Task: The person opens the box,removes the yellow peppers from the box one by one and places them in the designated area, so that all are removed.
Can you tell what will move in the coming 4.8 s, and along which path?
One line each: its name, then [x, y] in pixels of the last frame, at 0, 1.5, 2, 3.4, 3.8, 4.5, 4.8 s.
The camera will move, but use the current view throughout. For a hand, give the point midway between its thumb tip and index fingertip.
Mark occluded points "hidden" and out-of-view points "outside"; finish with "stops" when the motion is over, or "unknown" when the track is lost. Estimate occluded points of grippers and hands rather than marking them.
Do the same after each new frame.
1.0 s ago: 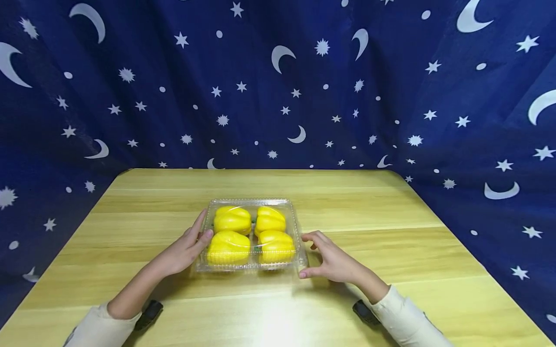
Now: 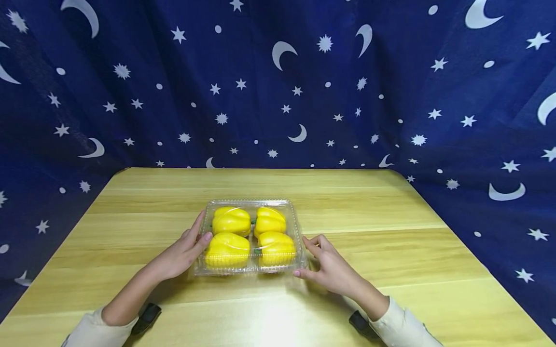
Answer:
left hand: [210, 223] [205, 219] [206, 219] [205, 220] [205, 220] [205, 219] [197, 221]

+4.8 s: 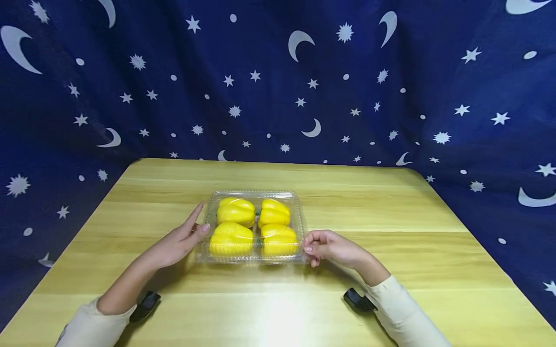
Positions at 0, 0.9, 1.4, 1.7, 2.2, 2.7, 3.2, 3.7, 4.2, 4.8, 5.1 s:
left hand: [208, 216] [207, 242] [208, 243] [208, 244] [210, 251] [208, 247] [207, 247] [207, 247] [205, 236] [216, 237] [216, 236]
right hand: [312, 255] [312, 254] [311, 253] [311, 253] [311, 251] [312, 251] [312, 252] [312, 253] [312, 248] [314, 242] [314, 235]

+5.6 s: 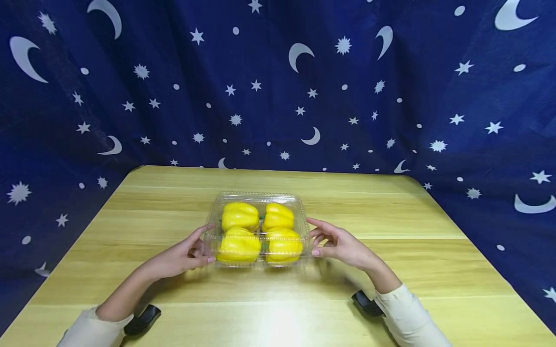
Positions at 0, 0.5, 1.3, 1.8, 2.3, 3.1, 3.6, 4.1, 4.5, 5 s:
clear plastic clamshell box: [259, 229] [259, 229] [258, 228] [258, 227] [256, 226] [256, 224] [255, 216] [256, 206] [257, 200] [259, 201]
right hand: [315, 238] [315, 241] [315, 240] [314, 239] [317, 220] [316, 205] [312, 191] [310, 178] [308, 169] [308, 166]

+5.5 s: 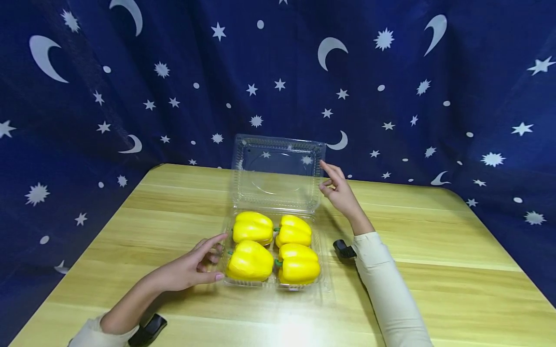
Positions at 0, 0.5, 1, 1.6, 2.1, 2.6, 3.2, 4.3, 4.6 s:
clear plastic clamshell box: [275, 212] [276, 212] [275, 214] [274, 220] [274, 223] stops
right hand: [328, 173] [327, 174] [325, 178] [322, 187] [323, 190] [322, 200] [301, 225] stops

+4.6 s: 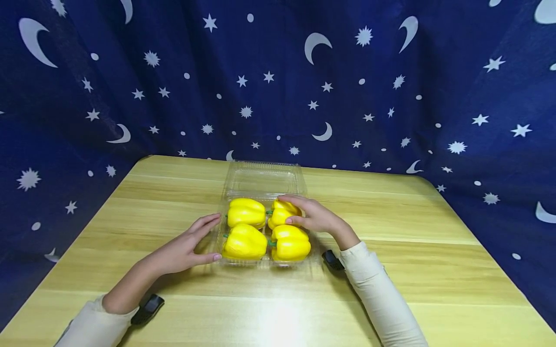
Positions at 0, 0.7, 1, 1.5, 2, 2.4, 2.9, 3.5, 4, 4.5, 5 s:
yellow bell pepper: [286, 214] [286, 214] [286, 215] [285, 216] [292, 207] [294, 199] [292, 195] [306, 194] [323, 194] [327, 195] [329, 201]
right hand: [287, 211] [289, 212] [293, 214] [293, 215] [301, 206] [302, 200] [297, 195] [314, 193] [332, 193] [335, 194] [336, 201]

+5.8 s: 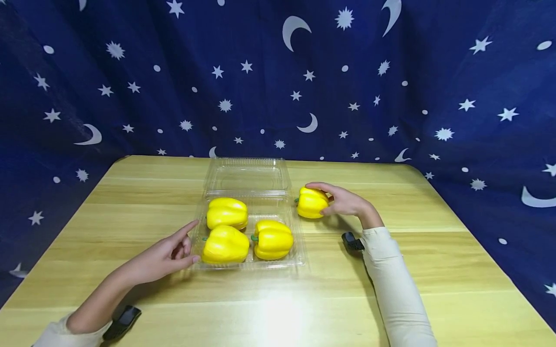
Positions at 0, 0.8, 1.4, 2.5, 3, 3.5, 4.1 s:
yellow bell pepper: [273, 240] [273, 240] [273, 240] [273, 240] [272, 241] [275, 236] [320, 196]
right hand: [321, 200] [323, 202] [324, 197] [279, 234] [279, 235] [280, 234] [326, 196]

